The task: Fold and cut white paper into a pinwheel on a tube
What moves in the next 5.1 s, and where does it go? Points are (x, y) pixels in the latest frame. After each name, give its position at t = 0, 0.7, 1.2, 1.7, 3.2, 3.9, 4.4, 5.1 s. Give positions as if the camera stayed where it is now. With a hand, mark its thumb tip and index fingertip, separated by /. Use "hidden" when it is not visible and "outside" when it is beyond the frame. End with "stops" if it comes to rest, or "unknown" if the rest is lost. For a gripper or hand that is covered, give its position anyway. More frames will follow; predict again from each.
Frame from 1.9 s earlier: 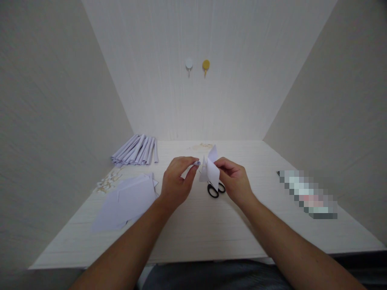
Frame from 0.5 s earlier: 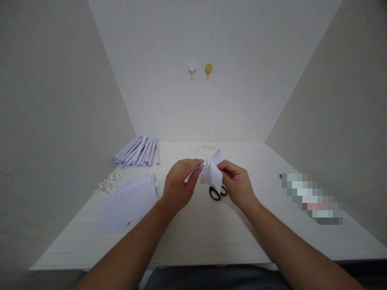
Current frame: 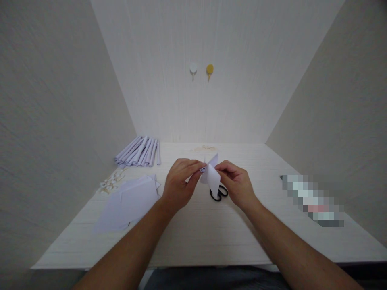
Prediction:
white paper pinwheel: (212, 174) (209, 169) (179, 148) (186, 143) hidden (258, 147) stops
rolled white paper tube: (193, 176) (192, 174) (195, 167) (201, 161) hidden (276, 161) stops
left hand: (201, 172)/(207, 165) (198, 169)/(205, 165) (180, 154)/(180, 155) (179, 156)/(183, 159) (201, 178)/(201, 182) (200, 179)/(202, 181) (135, 222)/(138, 208) (128, 216)/(134, 214)
right hand: (212, 171)/(214, 173) (214, 169)/(213, 169) (204, 175)/(202, 175) (212, 169)/(212, 171) unknown

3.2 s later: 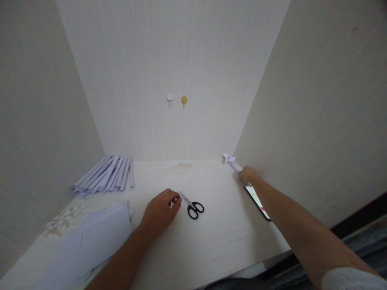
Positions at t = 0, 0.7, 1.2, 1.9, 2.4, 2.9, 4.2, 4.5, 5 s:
square white paper sheet: hidden hidden hidden (106, 248) (128, 254) (137, 256) hidden outside hidden
square white paper sheet: hidden hidden hidden (104, 257) (123, 264) (135, 268) (138, 260) (143, 233) (76, 266)
left hand: (179, 198)/(179, 202) (178, 199)/(180, 201) (104, 265)/(109, 245) (95, 259)/(102, 255) (118, 267)/(130, 258) (139, 246)/(141, 262) unknown

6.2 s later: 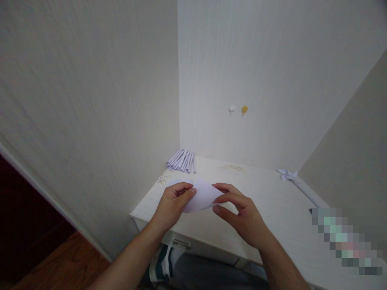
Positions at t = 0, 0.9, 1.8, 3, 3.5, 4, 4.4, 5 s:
square white paper sheet: (201, 196) (208, 209) (208, 209) (212, 207) (214, 206) (215, 206) (218, 208) (223, 209)
left hand: (199, 189)/(197, 191) (201, 202)/(204, 202) (201, 204)/(202, 201) (207, 202)/(202, 199) (205, 199)/(201, 197) (205, 200)/(202, 198) (210, 200)/(209, 201) (212, 207)/(212, 211)
right hand: (213, 208)/(213, 206) (215, 208)/(218, 210) (216, 210)/(219, 210) (221, 202)/(222, 202) (225, 201)/(225, 199) (227, 199)/(226, 197) (228, 202)/(230, 200) (232, 195)/(230, 198)

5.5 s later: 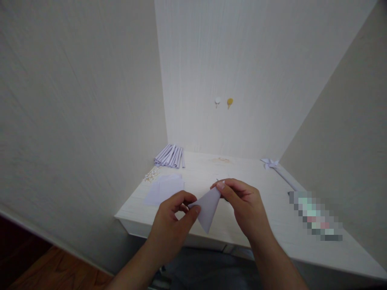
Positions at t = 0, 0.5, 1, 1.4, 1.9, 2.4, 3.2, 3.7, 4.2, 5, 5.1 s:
square white paper sheet: (207, 207) (207, 202) (208, 205) (208, 205) (203, 198) (198, 191) (190, 182) (202, 198) (208, 208) (205, 206) (207, 199)
left hand: (198, 206)/(198, 207) (201, 203)/(199, 203) (201, 199)/(202, 202) (201, 197)/(200, 201) (196, 192)/(194, 198) (192, 189)/(189, 194) (184, 182)/(181, 186) (195, 192)/(191, 198) (203, 201)/(198, 207) (200, 198)/(197, 202) (202, 199)/(201, 200)
right hand: (217, 184)/(213, 190) (209, 190)/(209, 195) (206, 192)/(206, 199) (207, 191)/(210, 203) (204, 192)/(206, 207) (201, 197)/(202, 213) (201, 198)/(201, 215) (206, 191)/(205, 201) (208, 187)/(208, 196) (214, 181)/(213, 192) (218, 178)/(216, 187)

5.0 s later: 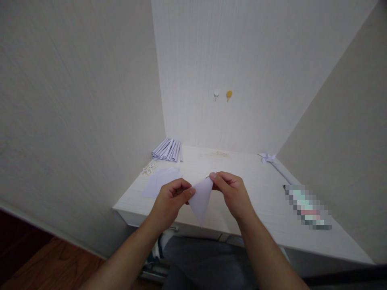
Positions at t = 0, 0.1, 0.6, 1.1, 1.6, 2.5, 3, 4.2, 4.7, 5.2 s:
square white paper sheet: (201, 198) (202, 191) (200, 178) (203, 171) (209, 171) (202, 178) (200, 177) (205, 172) (201, 175) (197, 180)
left hand: (196, 190)/(193, 194) (198, 192)/(197, 192) (202, 192)/(203, 196) (198, 188)/(197, 198) (198, 187)/(197, 197) (198, 191)/(196, 201) (196, 190)/(193, 199) (195, 188)/(194, 194) (195, 190)/(193, 198) (188, 186)/(193, 190)
right hand: (210, 174)/(209, 184) (214, 171)/(212, 180) (203, 179)/(206, 189) (201, 183)/(205, 190) (201, 184)/(204, 191) (215, 178)/(215, 184) (206, 181)/(208, 185) (200, 183)/(202, 189) (207, 180)/(209, 184) (204, 183)/(206, 187)

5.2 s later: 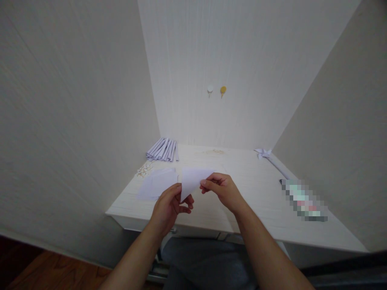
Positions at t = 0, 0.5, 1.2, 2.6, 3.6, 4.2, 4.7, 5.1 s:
square white paper sheet: (192, 180) (193, 183) (196, 190) (193, 190) (193, 196) (187, 187) (184, 195) (183, 193)
left hand: (183, 187)/(188, 190) (190, 191)/(188, 191) (192, 190)/(194, 192) (190, 190)/(192, 193) (186, 188)/(187, 188) (179, 181)/(184, 174) (183, 182)/(186, 179) (183, 182)/(185, 178)
right hand: (200, 182)/(202, 186) (207, 169)/(201, 181) (197, 188)/(197, 185) (196, 184)/(191, 185) (206, 185)/(198, 168) (206, 192)/(188, 191) (203, 200)/(190, 199) (201, 203)/(191, 204)

